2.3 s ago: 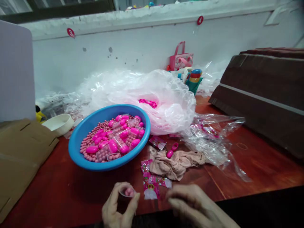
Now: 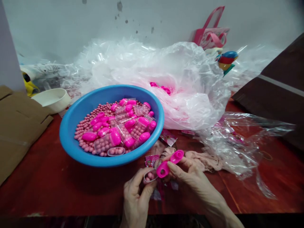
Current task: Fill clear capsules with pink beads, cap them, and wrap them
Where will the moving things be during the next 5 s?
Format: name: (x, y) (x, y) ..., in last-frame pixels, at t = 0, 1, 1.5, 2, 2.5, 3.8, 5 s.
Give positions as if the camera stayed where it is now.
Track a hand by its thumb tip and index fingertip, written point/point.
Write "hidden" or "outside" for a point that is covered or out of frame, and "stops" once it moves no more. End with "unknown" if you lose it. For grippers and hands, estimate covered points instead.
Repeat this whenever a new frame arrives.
clear capsule of pink beads: (150, 177) (142, 176) (68, 159) (76, 124) (90, 124) (91, 121) (158, 191)
pink hinged cap: (170, 164) (176, 162) (104, 102) (93, 101) (75, 100) (112, 98) (167, 177)
left hand: (154, 178)/(155, 173) (148, 179)/(148, 173) (75, 159)/(78, 150) (81, 124)/(82, 118) (96, 124)/(99, 115) (95, 121)/(94, 114) (160, 196)/(161, 182)
right hand: (168, 163)/(164, 163) (175, 154)/(171, 152) (99, 106)/(107, 109) unknown

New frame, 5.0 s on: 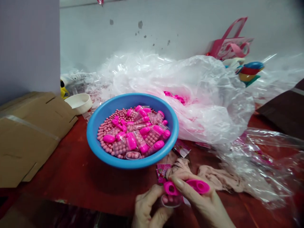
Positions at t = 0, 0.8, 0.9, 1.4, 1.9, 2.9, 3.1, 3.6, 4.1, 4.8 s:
clear capsule of pink beads: (171, 200) (156, 199) hidden hidden hidden (154, 190) (153, 194) hidden hidden hidden
pink hinged cap: (183, 187) (163, 192) (161, 193) (158, 193) (154, 191) (171, 185) (159, 189) (155, 201) (162, 191) (161, 194)
left hand: (173, 205)/(175, 192) (156, 190)/(160, 184) (154, 187)/(159, 185) (153, 189)/(155, 183) (149, 189)/(154, 183) (154, 192)/(153, 185) (153, 194)/(154, 185) (148, 198)/(152, 186) (157, 192)/(158, 186) (152, 195)/(157, 186)
right hand: (173, 178)/(173, 187) (156, 181)/(156, 192) (155, 183)/(155, 193) (160, 183)/(155, 189) (155, 179)/(154, 193) (163, 171)/(166, 188) (154, 175)/(157, 190) (153, 189)/(153, 194) (157, 191)/(157, 186) (161, 190)/(154, 183)

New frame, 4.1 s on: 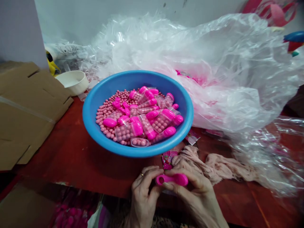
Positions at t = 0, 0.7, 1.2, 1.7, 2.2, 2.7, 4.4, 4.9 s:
clear capsule of pink beads: hidden hidden hidden (176, 202) (178, 196) (175, 192) (179, 195) (181, 193)
pink hinged cap: (171, 180) (171, 184) (177, 184) (205, 202) (199, 197) (194, 193) (187, 187) (196, 189)
left hand: (164, 181)/(165, 174) (158, 183)/(165, 175) (172, 192)/(169, 179) (205, 218)/(189, 208) (192, 199)/(188, 196) (197, 208)/(189, 189) (191, 195)/(187, 180) (190, 193)/(180, 164)
right hand: (165, 180)/(167, 176) (170, 179)/(164, 174) (169, 185)/(168, 184) (196, 203)/(199, 197) (208, 214)/outside (215, 202)/(197, 179) (188, 201)/(189, 183) (208, 198)/(201, 176)

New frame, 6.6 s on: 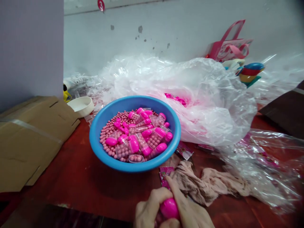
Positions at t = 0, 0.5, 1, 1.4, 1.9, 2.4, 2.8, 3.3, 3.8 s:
clear capsule of pink beads: (161, 218) (146, 204) (122, 190) (112, 138) hidden hidden hidden hidden hidden
pink hinged cap: (170, 208) (156, 186) (133, 177) (116, 132) hidden hidden hidden hidden hidden
clear capsule of pink beads: (136, 158) (136, 158) (136, 158) (135, 157) (134, 152) (127, 138) (127, 140) (125, 143) (115, 131)
right hand: (179, 208)/(180, 181) (150, 205)/(154, 161) (138, 202)/(140, 181) (140, 153)/(144, 161) (134, 148)/(147, 153) (134, 134)/(126, 134) (133, 135)/(129, 136) (127, 138)/(132, 136) (120, 132)/(115, 125)

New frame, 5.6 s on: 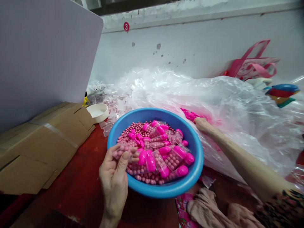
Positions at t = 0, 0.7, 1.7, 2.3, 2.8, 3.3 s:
clear capsule of pink beads: (124, 151) (120, 146) (141, 157) (148, 159) stops
pink hinged cap: (191, 117) hidden (149, 145) hidden hidden (158, 153)
left hand: (127, 150)/(123, 145) (122, 143)/(119, 140) (148, 155)/(143, 145) (158, 159)/(153, 155) (153, 156)/(151, 157) (156, 162)/(156, 160)
right hand: (185, 121)/(186, 120) (135, 142)/(141, 143) (169, 165)/(155, 161) (168, 178)/(153, 153) unknown

